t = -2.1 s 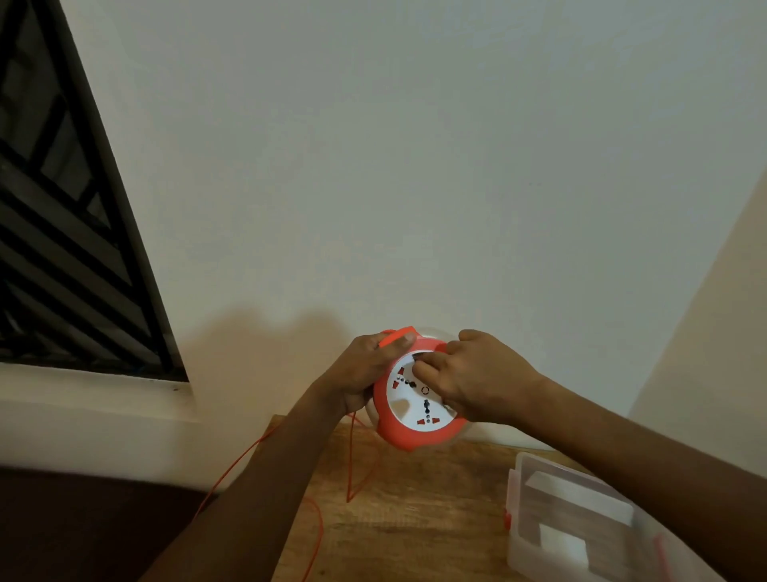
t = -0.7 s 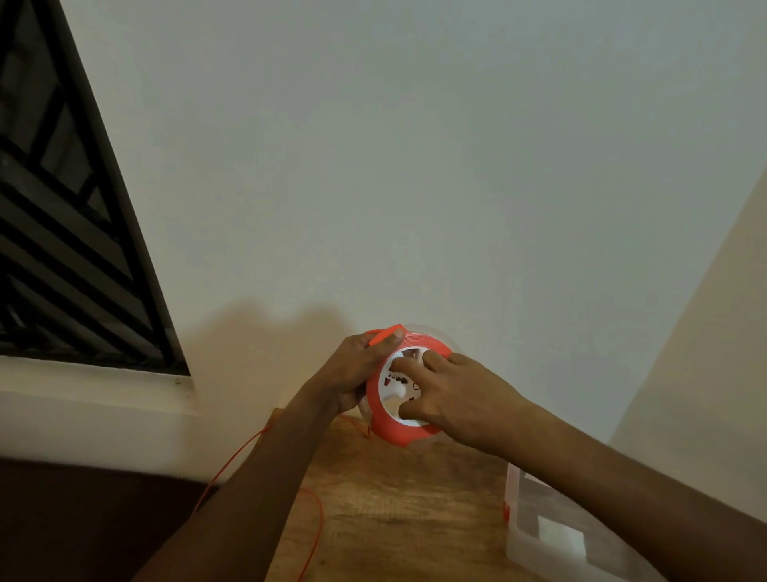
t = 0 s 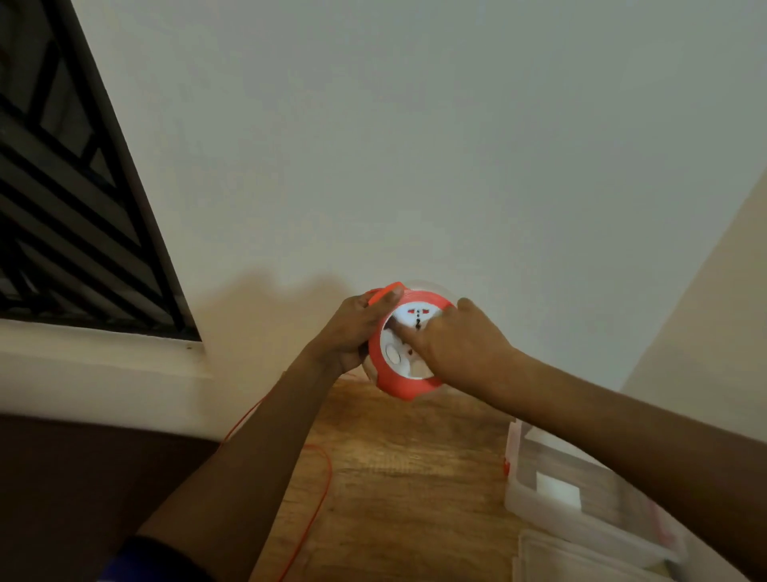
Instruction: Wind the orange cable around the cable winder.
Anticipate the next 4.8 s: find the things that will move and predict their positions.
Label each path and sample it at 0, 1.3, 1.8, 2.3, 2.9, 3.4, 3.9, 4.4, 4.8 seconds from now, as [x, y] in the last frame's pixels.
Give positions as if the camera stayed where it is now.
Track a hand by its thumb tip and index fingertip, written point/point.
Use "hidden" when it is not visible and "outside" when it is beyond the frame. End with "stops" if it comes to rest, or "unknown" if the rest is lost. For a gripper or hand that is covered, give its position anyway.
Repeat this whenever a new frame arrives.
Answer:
orange and white cable winder with cable: [410, 341] [405, 357] [407, 343] [393, 354] [392, 377] [397, 344] [421, 338] [409, 350] [411, 356]
left hand: [401, 291]/[409, 300] [392, 306]/[402, 311] [384, 298]/[396, 306] [379, 305]/[391, 314] [382, 322]/[394, 335] [371, 296]/[382, 303] [389, 291]/[401, 299] [387, 299]/[399, 306] [392, 305]/[402, 313]
right hand: [424, 366]/[390, 314] [421, 389]/[376, 358] [384, 320]/[410, 313] [408, 377]/[387, 345] [416, 391]/[379, 356] [405, 366]/[416, 328] [401, 346]/[431, 341] [399, 371]/[400, 330] [391, 357]/[399, 316]

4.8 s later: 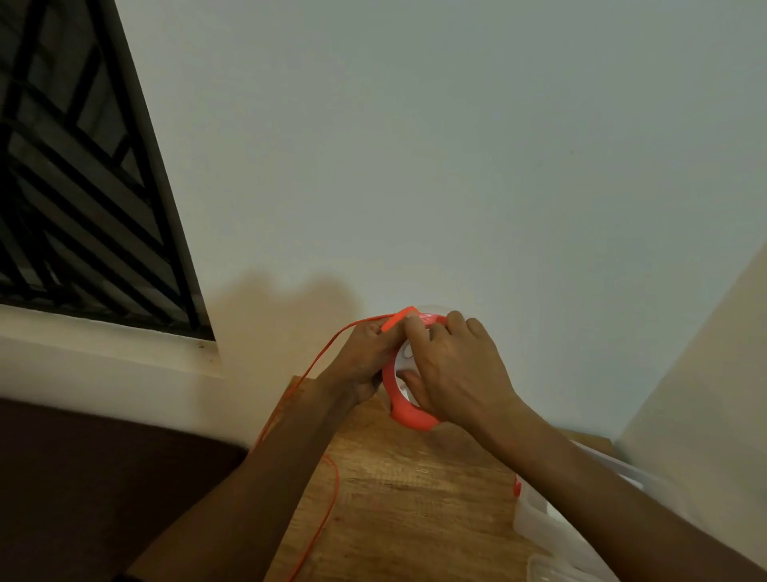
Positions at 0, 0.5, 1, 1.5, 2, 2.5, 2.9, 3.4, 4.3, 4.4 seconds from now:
right hand: [407, 368]/[417, 328] [423, 344]/[425, 336] [427, 402]/[417, 359] [420, 336]/[444, 345] [425, 408]/[413, 363] [441, 348]/[452, 342] [408, 388]/[418, 348] [420, 383]/[432, 348] [441, 419]/[403, 367] [436, 405]/[406, 365]

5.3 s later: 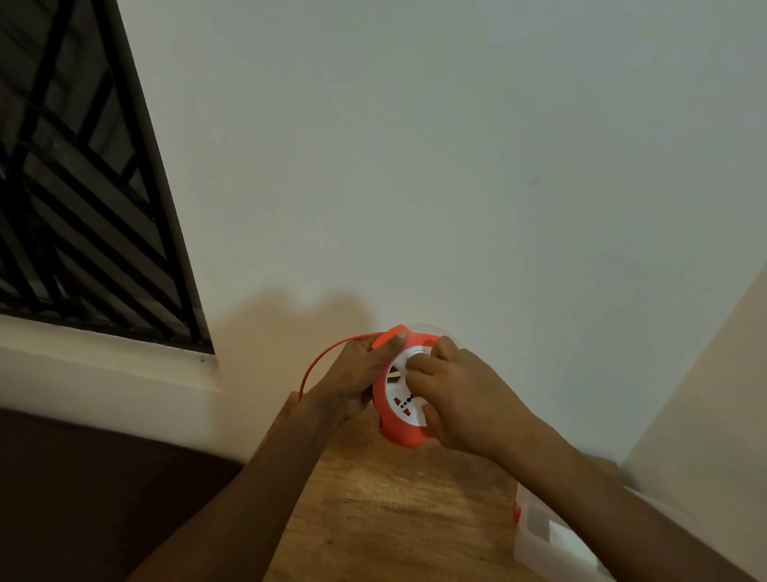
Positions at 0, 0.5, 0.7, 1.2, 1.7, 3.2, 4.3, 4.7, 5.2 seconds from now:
orange and white cable winder with cable: [417, 385] [430, 401] [429, 401] [410, 384] [414, 390] [422, 367] [419, 390] [422, 378] [426, 381]
left hand: [401, 334]/[410, 342] [419, 344]/[425, 356] [421, 348]/[427, 360] [391, 341]/[393, 346] [402, 341]/[405, 348] [402, 316]/[411, 329] [404, 334]/[415, 347] [403, 322]/[412, 332] [411, 324]/[419, 338]
right hand: [424, 421]/[409, 384] [421, 418]/[404, 393] [410, 413]/[412, 362] [399, 366]/[440, 329] [433, 442]/[397, 386] [398, 403]/[390, 379] [404, 386]/[411, 359] [399, 369]/[422, 332] [411, 350]/[427, 315]

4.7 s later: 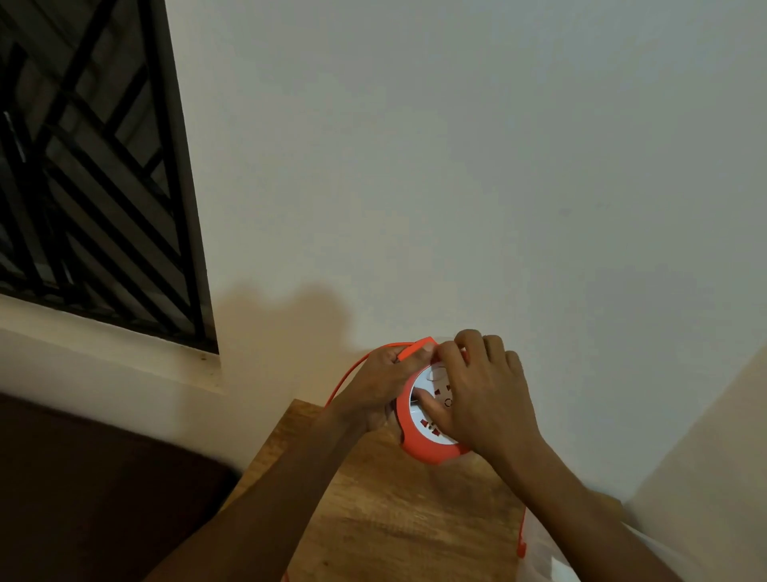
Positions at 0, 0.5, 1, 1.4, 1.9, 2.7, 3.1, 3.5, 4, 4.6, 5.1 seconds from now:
orange and white cable winder with cable: [441, 402] [446, 405] [432, 392] [439, 406] [437, 407] [431, 407] [443, 407] [432, 406] [432, 420] [437, 408] [430, 412]
left hand: [426, 343]/[433, 353] [434, 346]/[439, 360] [418, 340]/[426, 350] [428, 349]/[436, 363] [425, 352]/[428, 364] [421, 353]/[427, 367] [425, 355]/[432, 362] [417, 351]/[421, 364] [426, 366]/[428, 373] [415, 356]/[421, 364] [416, 361]/[421, 368]
right hand: [419, 391]/[445, 355] [433, 373]/[451, 338] [425, 419]/[427, 379] [418, 403]/[444, 367] [431, 390]/[449, 391] [419, 424]/[430, 387] [441, 380]/[459, 391] [439, 448]/[426, 405] [418, 451]/[418, 405] [432, 383]/[454, 389] [421, 449]/[415, 403]

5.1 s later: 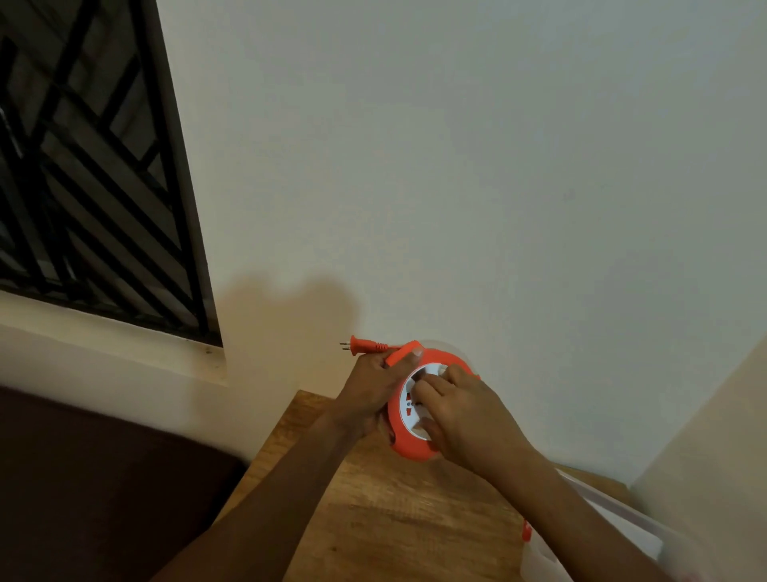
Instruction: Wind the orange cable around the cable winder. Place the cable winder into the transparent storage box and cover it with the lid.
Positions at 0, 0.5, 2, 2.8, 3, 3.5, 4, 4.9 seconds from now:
orange and white cable winder with cable: [433, 400] [410, 408] [312, 498] [308, 491] stops
transparent storage box: [611, 540] [611, 540] [611, 540] [619, 558] [618, 564] [606, 559] [540, 469] [435, 472]
left hand: [417, 349]/[423, 356] [395, 352]/[403, 365] [290, 479]/[285, 473] [557, 501]/[541, 479] [583, 519]/[562, 498] [547, 533]/[528, 507] [482, 451]/[467, 449] [384, 461]/[373, 456]
right hand: [424, 436]/[417, 391] [388, 413]/[411, 383] [343, 518]/[345, 503] outside outside outside outside outside

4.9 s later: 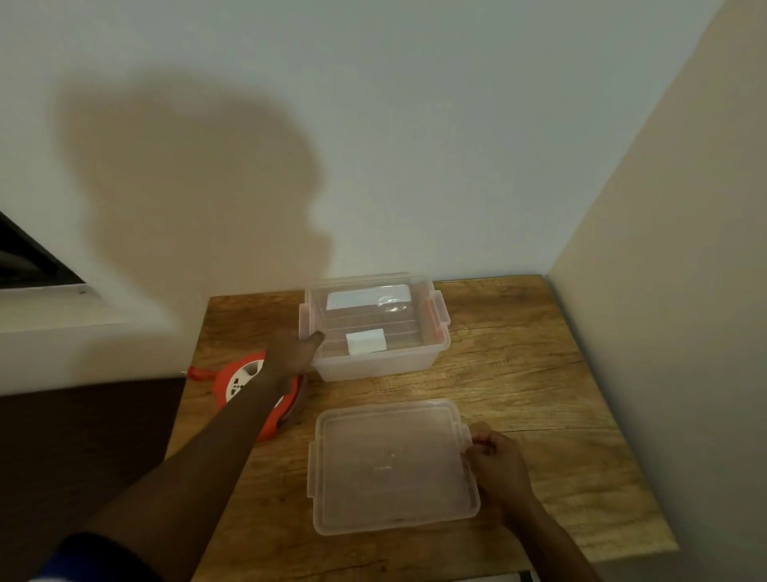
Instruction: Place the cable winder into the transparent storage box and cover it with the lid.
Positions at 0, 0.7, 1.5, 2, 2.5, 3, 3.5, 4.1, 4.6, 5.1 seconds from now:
orange and white cable winder with cable: [256, 391] [256, 391] [259, 392] [259, 392] [260, 393] [261, 395] [243, 407] [219, 330] [368, 286] [394, 332]
transparent storage box: [374, 326] [381, 343] stops
transparent plastic lid: [393, 466] [406, 477] [382, 493] [389, 484] [378, 463] [369, 463] stops
left hand: [320, 336]/[310, 335] [320, 351]/[319, 355] [241, 360]/[229, 345] [247, 363]/[240, 365] [251, 369]/[242, 361] [246, 380]/[226, 362] [228, 414]/[214, 426] [196, 333]/[183, 320] [330, 284]/[320, 267] [363, 330]/[372, 316]
right hand: [471, 456]/[459, 446] [470, 442]/[478, 447] [368, 442]/[357, 416] [388, 411]/[394, 408] [388, 417]/[392, 400] [310, 422]/[308, 396] [249, 423]/[273, 390] [254, 333]/[273, 312] [403, 294]/[416, 282] [425, 345]/[436, 330]

